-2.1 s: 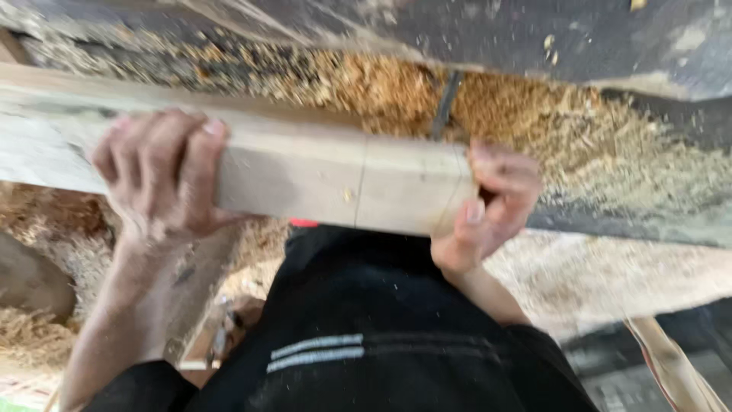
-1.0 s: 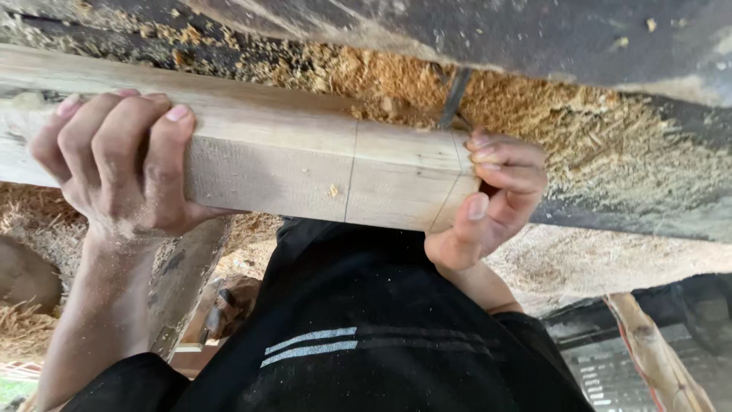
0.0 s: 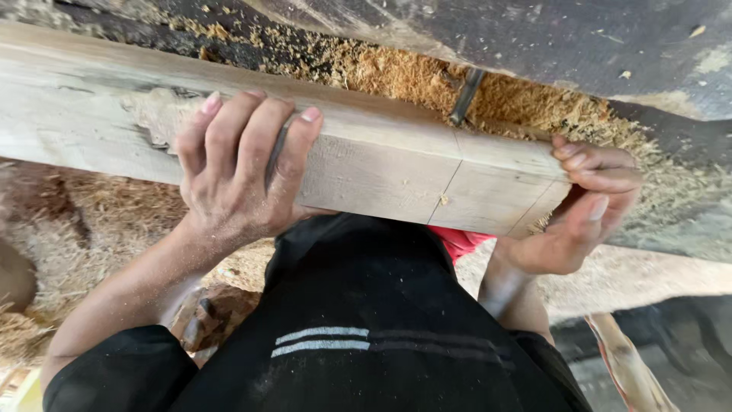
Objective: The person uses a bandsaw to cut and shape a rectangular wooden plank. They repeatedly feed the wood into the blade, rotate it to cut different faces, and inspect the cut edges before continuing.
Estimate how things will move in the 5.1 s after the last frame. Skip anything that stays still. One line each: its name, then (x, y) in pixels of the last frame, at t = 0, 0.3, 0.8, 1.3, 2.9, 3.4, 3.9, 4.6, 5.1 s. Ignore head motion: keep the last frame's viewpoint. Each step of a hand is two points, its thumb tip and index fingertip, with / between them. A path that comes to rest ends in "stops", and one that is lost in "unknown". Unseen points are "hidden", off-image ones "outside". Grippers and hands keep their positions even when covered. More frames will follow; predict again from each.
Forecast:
pale wooden plank with mortise slot: (246, 137) (236, 138) (249, 135) (110, 107) (488, 358) (606, 252) (332, 254) (494, 238) (551, 217)
left hand: (305, 140)/(302, 112) (263, 122)/(224, 87) (332, 160)/(289, 96) (283, 166)/(199, 63) outside/(505, 316) (729, 325)/outside (140, 306)/(1, 138) (226, 238)/(237, 177) (239, 266)/(273, 195)
right hand: (592, 196)/(573, 178) (540, 183)/(533, 174) (558, 177)/(551, 165) (500, 136)/(499, 144) unknown

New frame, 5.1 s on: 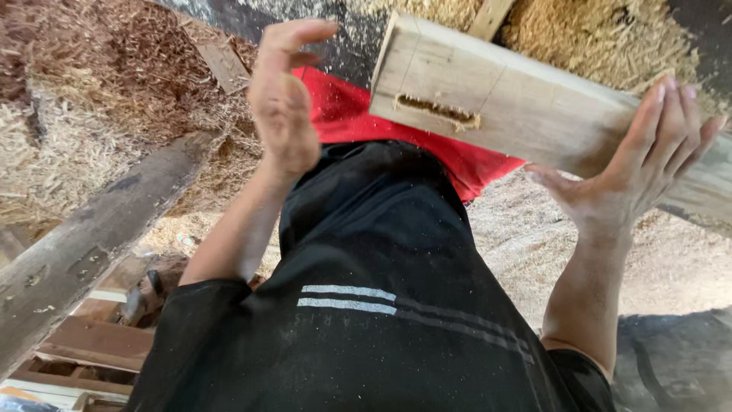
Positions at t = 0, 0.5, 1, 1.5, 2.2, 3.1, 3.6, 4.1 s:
pale wooden plank with mortise slot: (583, 128) (600, 98) (613, 76) (629, 65) (636, 56) (626, 57) (633, 49) (632, 53)
left hand: (285, 83)/(325, 34) (366, 40)/(418, 7) (387, 4)/(429, 4) (356, 17)/outside outside outside/(422, 9) outside/(428, 1) outside
right hand: (531, 162)/(655, 94) (532, 177)/(628, 117) (535, 175)/(638, 118) (535, 167)/(644, 108) (551, 139)/(669, 73) (525, 157)/(627, 102) (530, 152)/(636, 94) (547, 142)/(649, 84)

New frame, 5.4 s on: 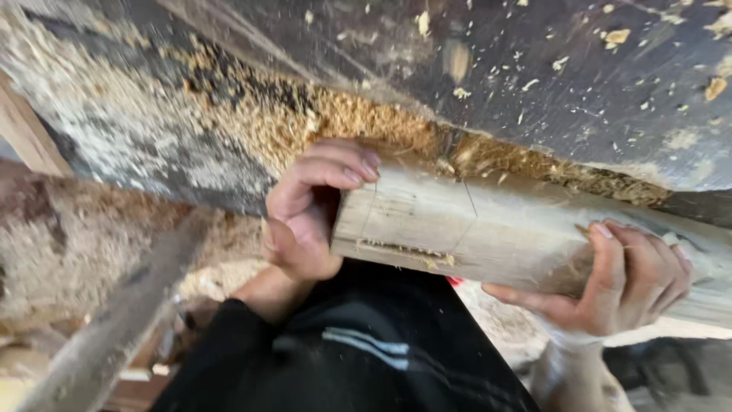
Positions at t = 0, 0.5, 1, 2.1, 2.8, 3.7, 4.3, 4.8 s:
pale wooden plank with mortise slot: (555, 240) (547, 268) (559, 255) (551, 264) (564, 251) (549, 266) (538, 270) (554, 263)
left hand: (260, 230)/(354, 187) (297, 285)/(356, 208) (309, 292)/(373, 206) (318, 279)/(370, 202) (323, 255)/(379, 192) (317, 264)/(368, 196) (321, 288)/(367, 213) (323, 303)/(379, 219)
right hand: (490, 288)/(586, 241) (494, 290)/(587, 237) (498, 295)/(593, 249) (491, 293)/(582, 246) (492, 297)/(588, 250) (492, 286)/(584, 242) (493, 292)/(584, 249) (490, 304)/(584, 260)

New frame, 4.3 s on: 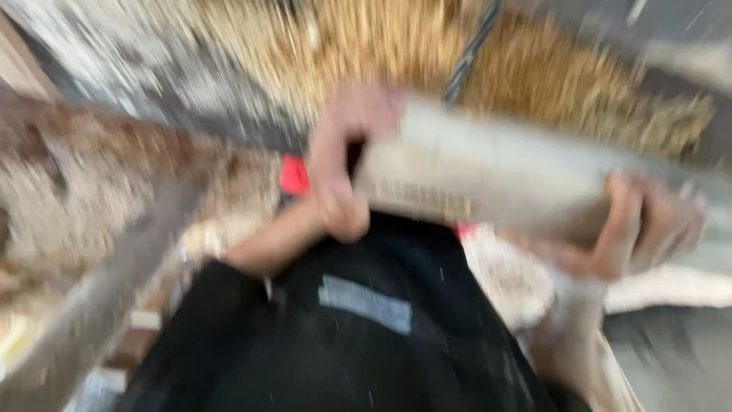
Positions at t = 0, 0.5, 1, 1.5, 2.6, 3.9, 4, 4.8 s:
pale wooden plank with mortise slot: (572, 189) (590, 181) (598, 168) (590, 174) (619, 156) (616, 174) (618, 175) (614, 200)
left hand: (332, 195)/(383, 123) (333, 216)/(396, 131) (339, 221)/(402, 123) (352, 195)/(402, 109) (354, 206)/(415, 117) (441, 224)/(402, 108) (442, 223)/(403, 106) (439, 225)/(395, 119)
right hand: (512, 226)/(618, 176) (507, 238)/(617, 189) (515, 235)/(631, 181) (527, 218)/(642, 164) (530, 233)/(648, 175) (483, 213)/(573, 161) (485, 210)/(571, 160) (475, 208)/(574, 151)

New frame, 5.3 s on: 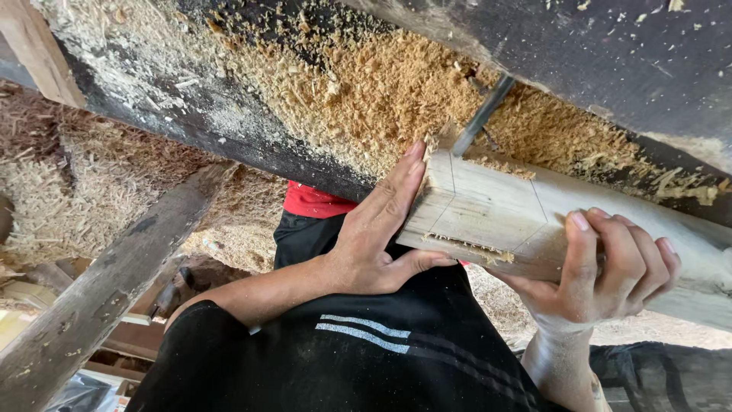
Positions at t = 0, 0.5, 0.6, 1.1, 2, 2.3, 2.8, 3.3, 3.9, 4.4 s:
pale wooden plank with mortise slot: (606, 243) (616, 240) (620, 235) (615, 239) (606, 249) (617, 259) (597, 240) (610, 250) (591, 247) (571, 236)
left hand: (447, 267)/(417, 162) (450, 263)/(422, 161) (450, 263)/(424, 159) (456, 253)/(426, 144) (420, 243)/(403, 143) (437, 244)/(416, 137) (433, 198)/(445, 143) (397, 195)/(434, 150) (374, 194)/(405, 148) (378, 199)/(371, 117)
right hand: (479, 260)/(570, 221) (486, 261)/(579, 220) (491, 260)/(580, 217) (495, 252)/(596, 205) (473, 252)/(568, 199) (469, 253)/(574, 205) (474, 244)/(582, 207) (459, 250)/(554, 202) (442, 242)/(543, 196) (423, 221)/(513, 179)

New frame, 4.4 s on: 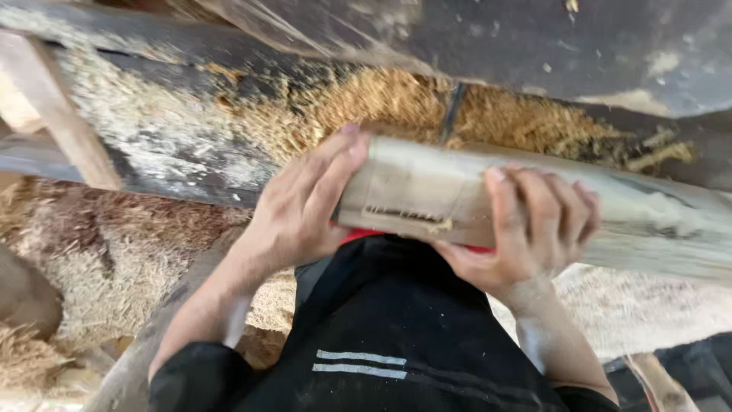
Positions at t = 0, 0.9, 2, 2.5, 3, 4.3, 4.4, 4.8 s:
pale wooden plank with mortise slot: (560, 209) (566, 211) (562, 211) (555, 200) (627, 195) (551, 252) (461, 256) (330, 181)
left hand: (380, 217)/(355, 143) (412, 220)/(365, 146) (382, 219)/(343, 153) (396, 208)/(348, 141) (428, 156)/(446, 115) (344, 299)/(313, 220) (287, 321)/(248, 253) (237, 299)/(253, 266)
right hand: (425, 229)/(495, 172) (446, 236)/(513, 180) (448, 244)/(516, 172) (462, 252)/(534, 178) (519, 214)/(601, 136) (585, 316)/(546, 222) (501, 307)/(490, 225) (276, 296)/(269, 238)

